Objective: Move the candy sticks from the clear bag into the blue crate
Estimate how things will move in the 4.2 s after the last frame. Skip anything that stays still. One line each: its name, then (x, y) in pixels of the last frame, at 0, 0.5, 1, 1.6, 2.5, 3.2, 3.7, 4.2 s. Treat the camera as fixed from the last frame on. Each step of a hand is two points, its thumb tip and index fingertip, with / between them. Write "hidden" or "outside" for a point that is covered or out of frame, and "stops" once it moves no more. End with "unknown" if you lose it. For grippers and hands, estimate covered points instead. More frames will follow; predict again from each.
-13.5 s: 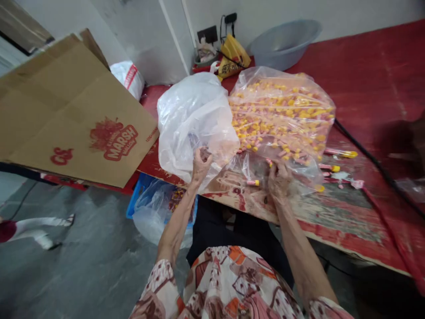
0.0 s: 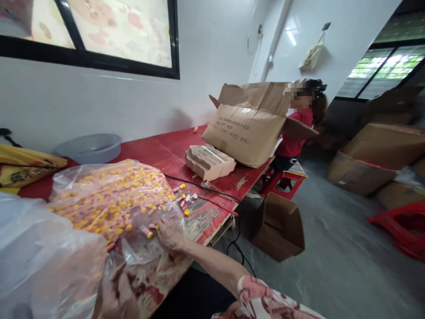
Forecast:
right hand: (155, 228)/(153, 226) (156, 230)/(153, 230) (155, 230)/(153, 230) (157, 230)/(154, 232) (159, 229)/(155, 230) (165, 230)/(163, 226) (166, 231)/(163, 228) (161, 235)/(157, 222)

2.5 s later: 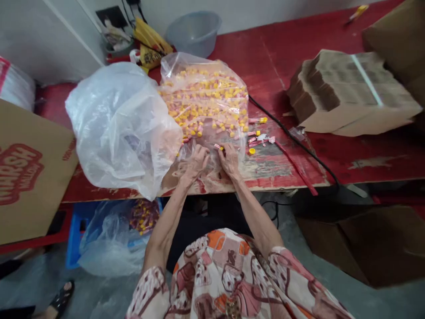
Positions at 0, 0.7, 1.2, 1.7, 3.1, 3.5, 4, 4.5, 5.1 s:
pink candy stick with yellow cap: (219, 147) (224, 148) (223, 150) (223, 151) (218, 150) (216, 149) (202, 155) (203, 156) (206, 153)
pink candy stick with yellow cap: hidden hidden hidden hidden (212, 163) hidden hidden hidden (196, 169)
right hand: (219, 148)/(216, 147) (223, 151)/(223, 148) (223, 153)/(222, 149) (219, 153)/(219, 141) (217, 150)/(216, 151) (212, 148)/(213, 148) (201, 156)/(201, 157) (202, 158)/(202, 158) (206, 154)/(207, 152)

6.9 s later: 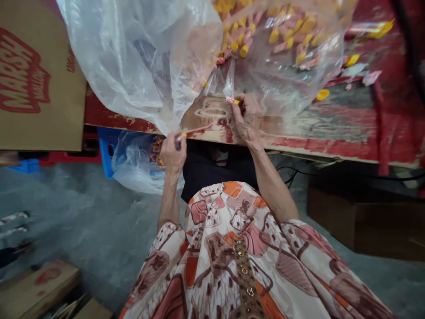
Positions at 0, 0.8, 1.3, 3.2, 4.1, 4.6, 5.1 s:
pink candy stick with yellow cap: (232, 101) (231, 101) (241, 96) hidden hidden hidden hidden
left hand: (183, 134)/(182, 134) (165, 88)/(169, 86) (156, 94)/(155, 89) (243, 93)/(249, 74) unknown
right hand: (231, 99)/(230, 99) (233, 100)/(230, 101) (241, 99)/(238, 95) (263, 78)/(257, 76) unknown

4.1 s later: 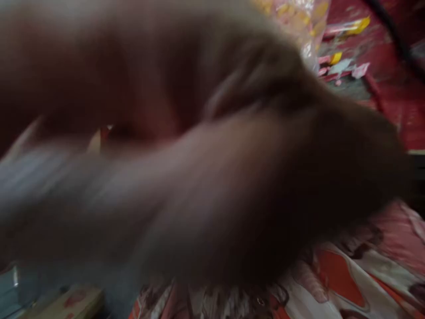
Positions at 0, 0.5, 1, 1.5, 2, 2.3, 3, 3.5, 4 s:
pink candy stick with yellow cap: hidden hidden hidden hidden (243, 89) (238, 93) (229, 98) (230, 103) (228, 102)
pink candy stick with yellow cap: hidden hidden hidden hidden hidden hidden (214, 123) (171, 161) hidden

